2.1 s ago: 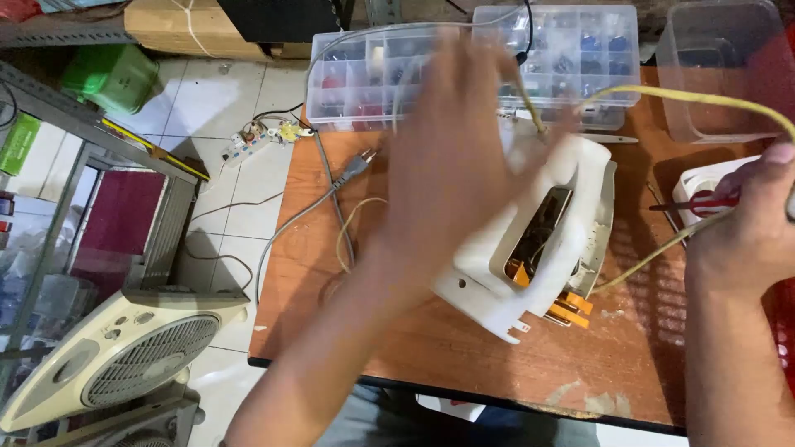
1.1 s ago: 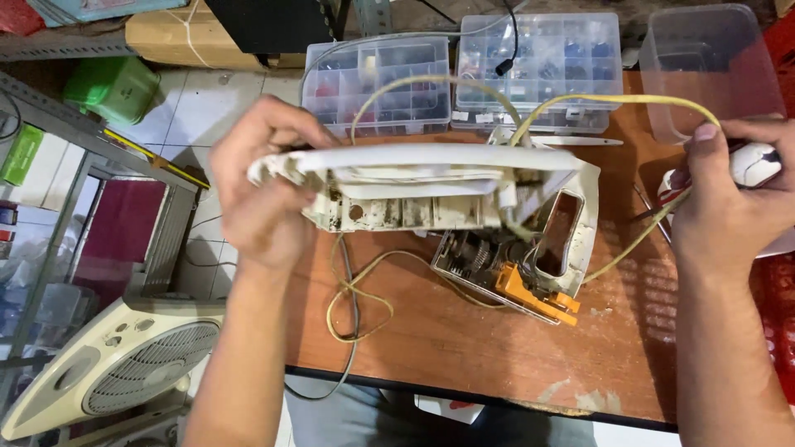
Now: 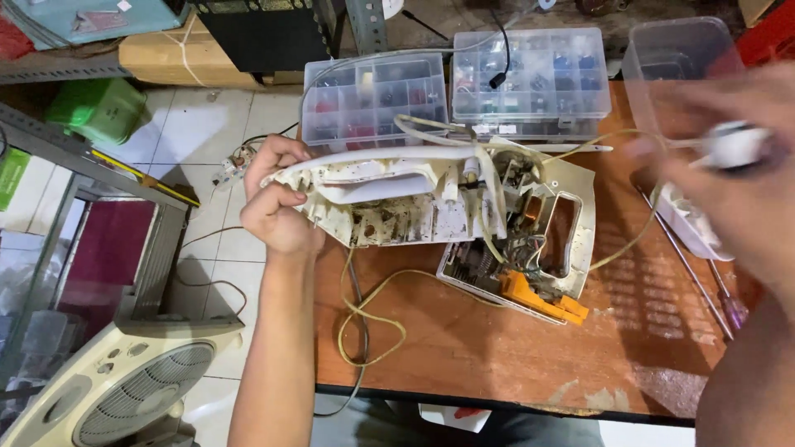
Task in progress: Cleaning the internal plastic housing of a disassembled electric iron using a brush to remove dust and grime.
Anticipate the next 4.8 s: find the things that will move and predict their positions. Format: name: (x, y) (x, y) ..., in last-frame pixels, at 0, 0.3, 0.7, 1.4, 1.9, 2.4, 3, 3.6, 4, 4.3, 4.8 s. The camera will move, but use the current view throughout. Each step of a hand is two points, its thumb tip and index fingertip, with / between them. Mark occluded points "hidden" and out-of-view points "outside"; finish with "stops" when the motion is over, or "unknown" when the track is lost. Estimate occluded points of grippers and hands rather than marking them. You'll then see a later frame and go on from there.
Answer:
white plastic housing shell half: (391, 196) (394, 190) (398, 194) (406, 175) (424, 176) (431, 174) (440, 176) (440, 164) (426, 159) (423, 159) (420, 154)
screwdriver with red and white handle: (733, 145) (578, 122) (702, 83) (638, 214) (625, 203) (585, 185) (588, 190) (597, 183) (650, 185) (609, 213) (619, 227)
yellowed power cord with plug: (609, 137) (487, 112) (573, 38) (530, 52) stops
left hand: (295, 196)/(303, 166) (311, 199)/(314, 168) (305, 202)/(307, 173) (309, 199)/(308, 171) (331, 196)/(331, 156) (331, 194)/(332, 150) (344, 195)/(332, 155) (352, 187)/(337, 149) (346, 178)/(325, 145) (343, 174)/(322, 143) (339, 174)/(319, 142)
right hand: (618, 154)/(663, 97) (535, 143)/(526, 132) (661, 92)/(682, 87) (596, 220)/(594, 197) (575, 205)/(575, 183) (538, 188)/(538, 156) (544, 186)/(551, 158) (548, 180)/(556, 156) (601, 187)/(610, 189) (568, 213)/(574, 222) (570, 203)/(599, 201)

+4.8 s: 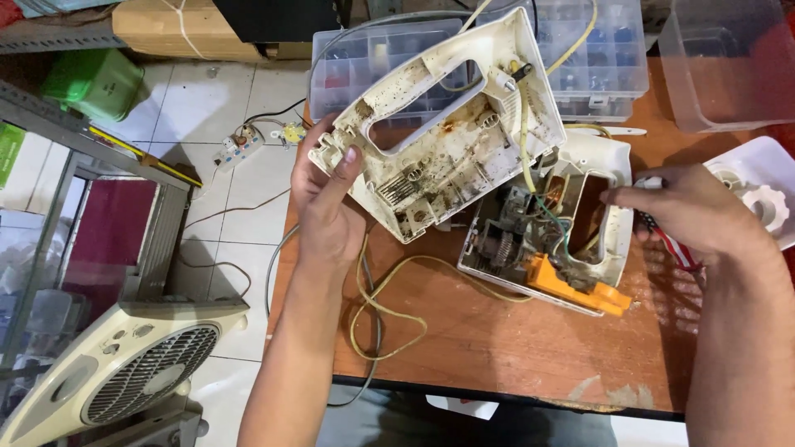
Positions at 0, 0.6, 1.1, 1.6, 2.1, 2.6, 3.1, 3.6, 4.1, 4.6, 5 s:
white plastic housing shell half: (441, 134) (452, 165) (521, 197) (539, 194) (539, 199) (532, 209) stops
appliance body half with motor and orange lever: (550, 223) (651, 213) (659, 223) (646, 205) (646, 196) stops
white toothbrush: (606, 130) hidden hidden hidden hidden hidden hidden hidden hidden (380, 45) (589, 185)
screwdriver with red and white handle: (656, 217) (771, 139) (715, 145) (709, 125) (720, 223) hidden hidden hidden hidden hidden hidden
left hand: (355, 155)/(333, 119) (394, 196)/(371, 164) (480, 255)/(473, 254) (527, 265)/(511, 256) (525, 302)/(510, 233) (485, 324)/(475, 257) (475, 175)/(480, 179) (495, 145)/(509, 123) (454, 120)/(455, 116) (341, 56)/(355, 42) (482, 103)/(512, 86)
right hand: (604, 190)/(633, 188) (685, 150)/(733, 151) (646, 166)/(692, 186) (639, 145)/(670, 150) (706, 185)/(683, 182) (646, 217)/(640, 183) (630, 183)/(624, 148) (650, 145)/(639, 121) (714, 103)/(713, 93) (662, 166)/(678, 123) (672, 218)/(627, 197)

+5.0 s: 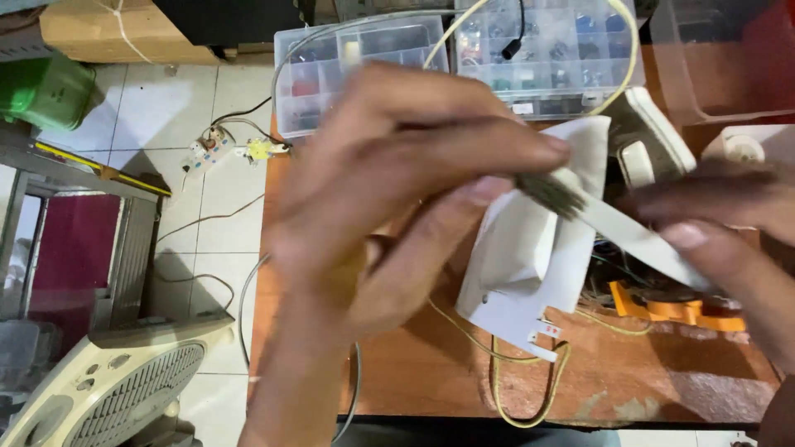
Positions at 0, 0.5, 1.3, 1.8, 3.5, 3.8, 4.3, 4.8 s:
white plastic housing shell half: (528, 248) (556, 225) (485, 192) (473, 194) (500, 216) (562, 258) (560, 242) (565, 241)
white toothbrush: (609, 223) outside (500, 221) (470, 206) (727, 348) (689, 313) (684, 331) (690, 338)
left hand: (494, 165)/(533, 143) (588, 259)/(592, 156) (486, 138)/(515, 86) (460, 131)/(503, 88) (529, 181)/(552, 121) (589, 250)/(593, 163) (382, 194)/(408, 198) (389, 220)/(408, 219)
right hand: (689, 240)/(635, 212) outside/(785, 295) (528, 289)/(524, 233) (543, 262)/(504, 199) (669, 392)/(691, 370) (548, 345)/(619, 325) (579, 319)/(647, 348) (592, 320)/(656, 354)

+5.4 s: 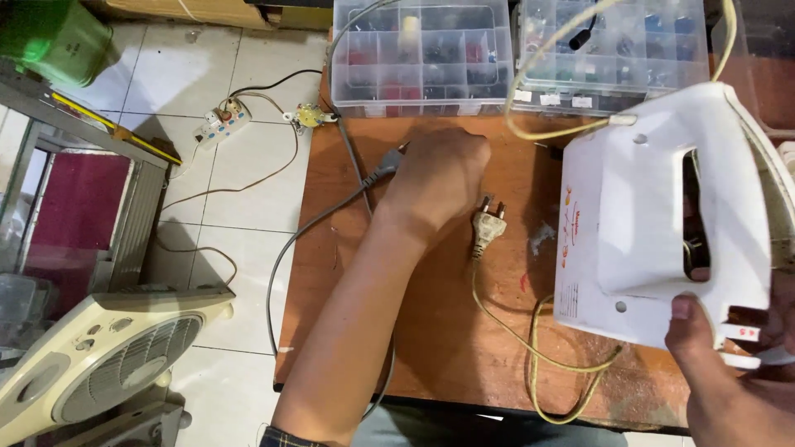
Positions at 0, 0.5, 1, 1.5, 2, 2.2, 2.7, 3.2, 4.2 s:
white plastic housing shell half: (656, 223) (629, 221) (524, 185) (517, 192) (526, 185) (528, 186) (526, 188) (528, 191) (571, 191)
white toothbrush: (773, 355) (773, 342) (440, 244) (575, 273) (481, 324) (524, 273) (517, 312) (562, 266) (700, 332)
left hand: (445, 176)/(455, 182) (526, 162)/(526, 157) (517, 140)/(520, 143) (485, 153)/(491, 149) (470, 190)/(476, 180) (472, 211)/(476, 198) (466, 250)/(466, 234) (444, 252)/(458, 239) (537, 311)/(504, 156)
right hand: (676, 296)/(720, 284) (626, 300)/(713, 329) (446, 265)/(493, 242) (522, 290)/(535, 258) (542, 269)/(536, 288) (531, 269)/(550, 293) (510, 272)/(534, 303) (499, 298)/(525, 284) (587, 335)/(641, 340)

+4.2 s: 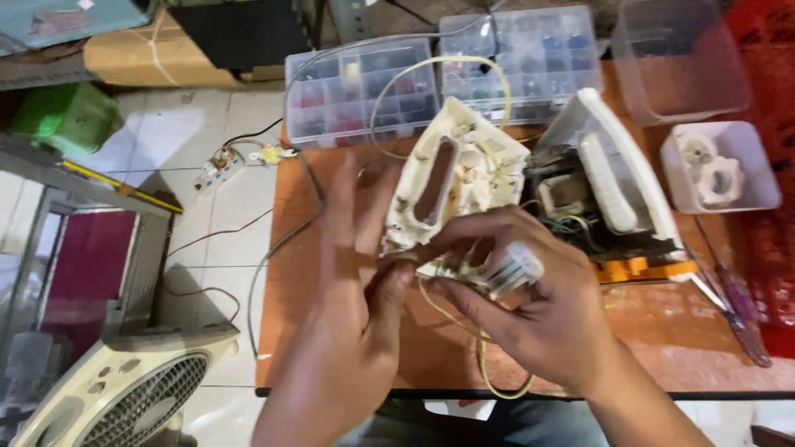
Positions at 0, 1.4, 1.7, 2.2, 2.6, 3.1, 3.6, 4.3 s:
white plastic housing shell half: (460, 186) (460, 199) (460, 199) (456, 203) (459, 205) (443, 208) (422, 239) (445, 231)
white toothbrush: (512, 269) outside (710, 27) (708, 104) (512, 241) (492, 234) (458, 260) (488, 243)
left hand: (399, 269)/(350, 161) (631, 68)/(622, 13) (515, 103)/(528, 55) (430, 172)/(415, 120) (412, 209)/(420, 160) (391, 217)/(418, 177) (407, 198)/(418, 196) (355, 269)/(392, 247)
right hand: (439, 283)/(474, 281) (706, 78)/(749, 75) (703, 101)/(701, 92) (717, 181)/(721, 204) (540, 311)/(530, 259) (535, 294)/(522, 244) (532, 316)/(486, 268) (518, 292)/(506, 249)

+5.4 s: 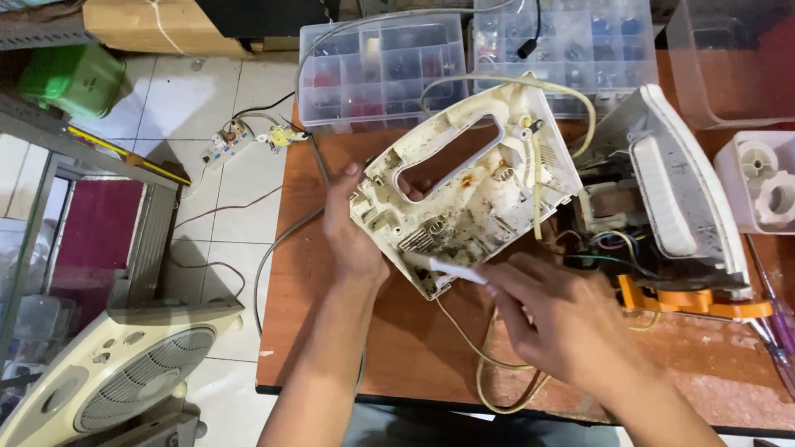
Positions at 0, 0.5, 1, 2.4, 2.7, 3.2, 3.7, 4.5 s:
white plastic housing shell half: (468, 186) (469, 189) (470, 188) (467, 208) (468, 211) (478, 220) (497, 223) (491, 198)
white toothbrush: (450, 268) (458, 274) (450, 249) (444, 252) (467, 264) (466, 265) (486, 270) (460, 270)
left hand: (356, 173)/(387, 178) (363, 165)/(409, 182) (360, 165)/(393, 164) (361, 158)/(377, 141) (359, 160)/(377, 142) (374, 174)/(397, 170) (405, 221)/(393, 252) (400, 250)/(387, 271)
right hand: (513, 277)/(487, 262) (526, 276)/(493, 276) (493, 235)/(469, 223) (488, 250)/(477, 243) (519, 256)/(509, 262) (517, 278)/(493, 253) (515, 313)/(494, 294) (503, 289)/(495, 298)

